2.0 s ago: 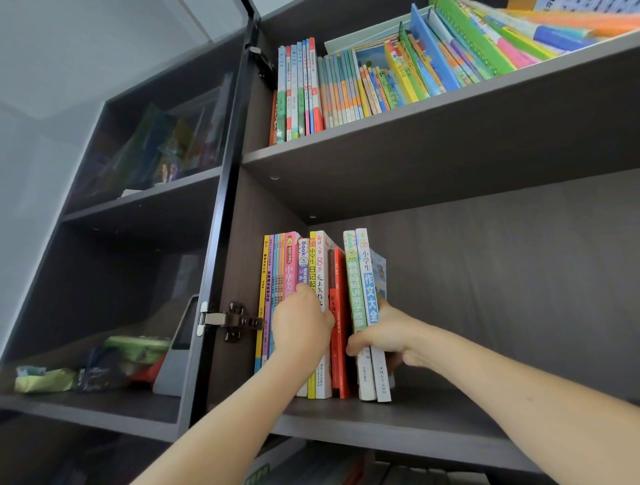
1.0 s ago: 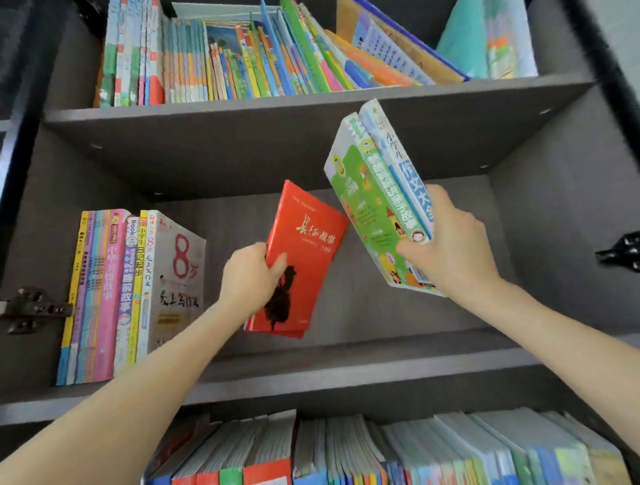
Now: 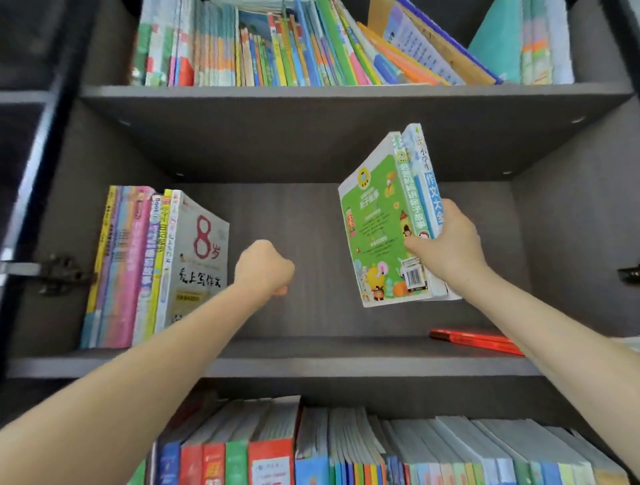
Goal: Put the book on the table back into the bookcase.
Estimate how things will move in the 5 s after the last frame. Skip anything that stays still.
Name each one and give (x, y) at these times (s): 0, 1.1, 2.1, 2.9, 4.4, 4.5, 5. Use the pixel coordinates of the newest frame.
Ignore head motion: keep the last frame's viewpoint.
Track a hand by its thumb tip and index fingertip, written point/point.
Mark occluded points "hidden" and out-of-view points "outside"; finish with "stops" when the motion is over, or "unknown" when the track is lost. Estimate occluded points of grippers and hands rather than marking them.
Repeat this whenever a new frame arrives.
pair of green and blue books: (395, 220) (177, 270) (175, 268) (210, 289) hidden hidden hidden
left hand: (275, 270)/(281, 275) (151, 274)/(135, 284) (111, 274)/(112, 293) outside unknown
right hand: (405, 236)/(417, 210) (143, 306)/(178, 263) (166, 274)/(213, 256) outside unknown

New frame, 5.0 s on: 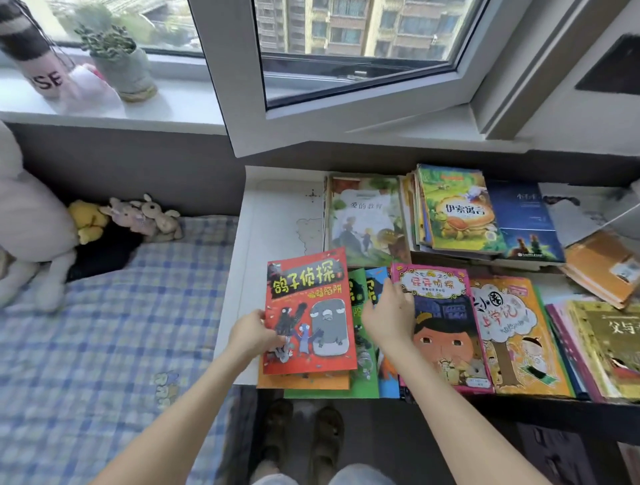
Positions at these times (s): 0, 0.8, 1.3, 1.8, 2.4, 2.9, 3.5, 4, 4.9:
book stack with red pigeon detective cover: (310, 318) (265, 317) (293, 328) (307, 294) (307, 294) (307, 294) (307, 294) (307, 294) hidden
book stack with olive-green illustrated cover: (366, 220) (366, 220) (366, 220) (358, 222) (354, 214) (359, 190) (347, 200) (346, 202) hidden
left hand: (288, 337)/(273, 320) (259, 306)/(246, 309) (275, 274)/(268, 279) (349, 224)/(340, 228) (345, 212)/(335, 200) (330, 213)/(322, 189) (326, 207)/(304, 139) (326, 208)/(318, 187) unknown
right hand: (372, 297)/(389, 276) (329, 334)/(346, 299) (375, 264)/(380, 249) (380, 245)/(398, 225) (374, 210)/(409, 204) (374, 198)/(383, 181) (363, 227)/(374, 188) (358, 214)/(364, 192) unknown

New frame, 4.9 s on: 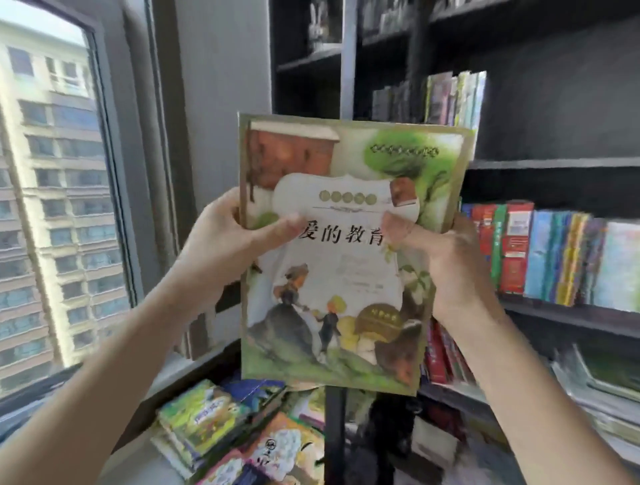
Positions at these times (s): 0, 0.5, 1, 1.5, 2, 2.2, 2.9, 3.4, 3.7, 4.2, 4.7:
book stack with olive-green illustrated cover: (345, 255) outside (612, 52) (533, 106) (511, 116) (506, 115) (504, 115) (506, 115) (511, 113) (511, 113) hidden
left hand: (309, 225)/(293, 206) outside outside/(572, 22) (545, 73)/(514, 76) (523, 106)/(501, 101) (511, 130)/(495, 128) (496, 140)/(486, 144) (490, 137)/(478, 145) (497, 125)/(487, 138) (414, 227)/(416, 243) (175, 445)/(175, 471)
right hand: (383, 230)/(384, 209) outside (591, 109)/(605, 78) (512, 144)/(519, 121) (504, 144)/(509, 119) (493, 157)/(513, 117) (486, 158)/(508, 114) (493, 153)/(507, 117) (521, 129)/(513, 128) (436, 246)/(433, 254) (273, 436)/(288, 461)

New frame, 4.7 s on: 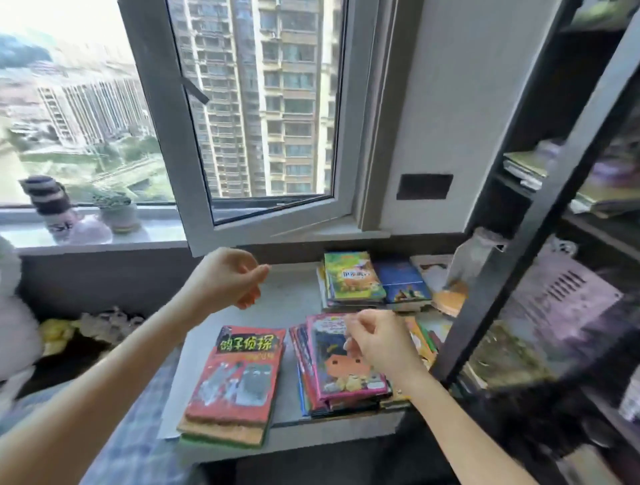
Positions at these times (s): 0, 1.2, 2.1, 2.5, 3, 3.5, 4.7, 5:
book stack with orange cartoon cover: (418, 345) (418, 345) (391, 349) (392, 352) (394, 347) (396, 284) (323, 289) (322, 300)
left hand: (268, 267)/(262, 283) (329, 285)/(316, 289) (340, 287)/(330, 296) (340, 288)/(330, 299) (339, 290)/(328, 301) (337, 279)/(324, 287) (329, 291)/(336, 256) (328, 302)/(328, 281)
right hand: (346, 317)/(347, 344) (399, 348)/(425, 348) (401, 348)/(427, 351) (397, 347)/(436, 346) (400, 340)/(433, 346) (406, 286)/(428, 282) (338, 309)/(368, 305) (335, 318)/(352, 303)

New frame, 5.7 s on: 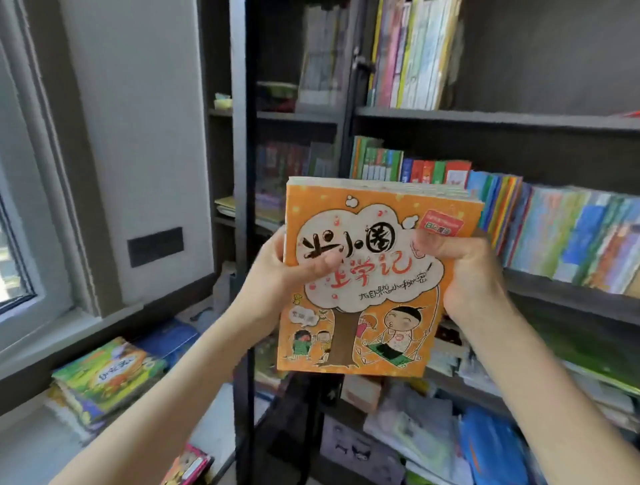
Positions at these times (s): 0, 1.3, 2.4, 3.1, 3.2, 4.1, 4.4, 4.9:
book stack with orange cartoon cover: (370, 280) (485, 54) (468, 62) hidden hidden hidden hidden hidden
left hand: (346, 264)/(327, 232) (490, 39)/(471, 45) (448, 61)/(442, 76) (261, 213)/(265, 228) (188, 271)/(191, 288) outside outside outside
right hand: (406, 241)/(408, 218) (451, 106)/(451, 96) (468, 69)/(478, 48) (304, 228)/(304, 238) (253, 286)/(256, 296) outside outside outside

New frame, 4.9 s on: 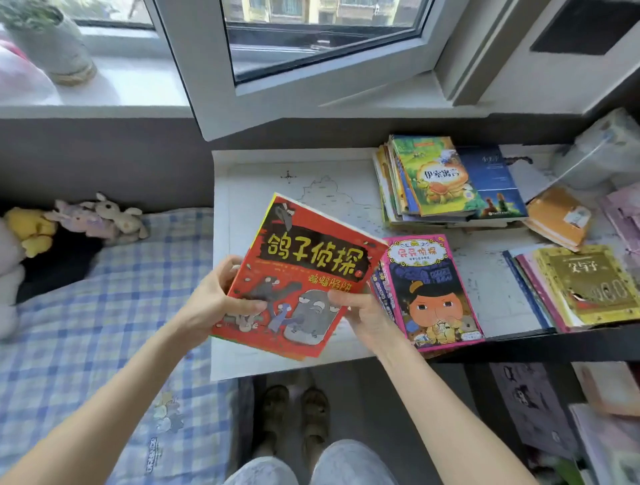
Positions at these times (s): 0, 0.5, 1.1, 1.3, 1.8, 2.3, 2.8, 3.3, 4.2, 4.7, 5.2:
book stack with red pigeon detective cover: (302, 280) (308, 270) (310, 274) (370, 251) hidden hidden hidden hidden hidden hidden hidden
left hand: (266, 312)/(260, 270) (283, 285)/(273, 211) (293, 288)/(284, 245) (333, 263)/(334, 211) unknown
right hand: (323, 299)/(324, 279) (324, 302)/(341, 257) (323, 296)/(343, 255) (385, 287)/(418, 239) unknown

